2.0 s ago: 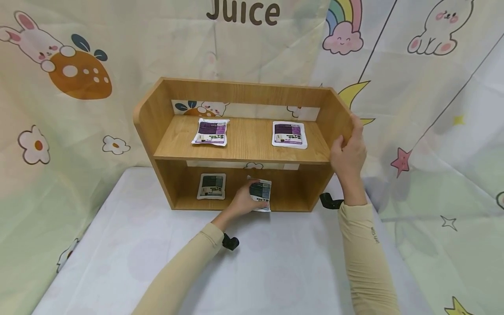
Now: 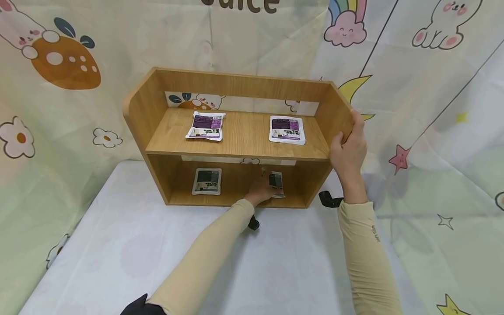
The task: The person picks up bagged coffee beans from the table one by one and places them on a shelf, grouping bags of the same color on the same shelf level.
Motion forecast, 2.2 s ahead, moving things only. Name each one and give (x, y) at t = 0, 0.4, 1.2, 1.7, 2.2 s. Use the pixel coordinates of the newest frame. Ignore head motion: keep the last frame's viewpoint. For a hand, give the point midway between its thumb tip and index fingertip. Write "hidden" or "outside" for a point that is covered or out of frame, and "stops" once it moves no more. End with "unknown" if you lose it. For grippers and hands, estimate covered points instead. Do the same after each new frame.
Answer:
left hand: (279, 181) (279, 182) (270, 182) (261, 191) (235, 204)

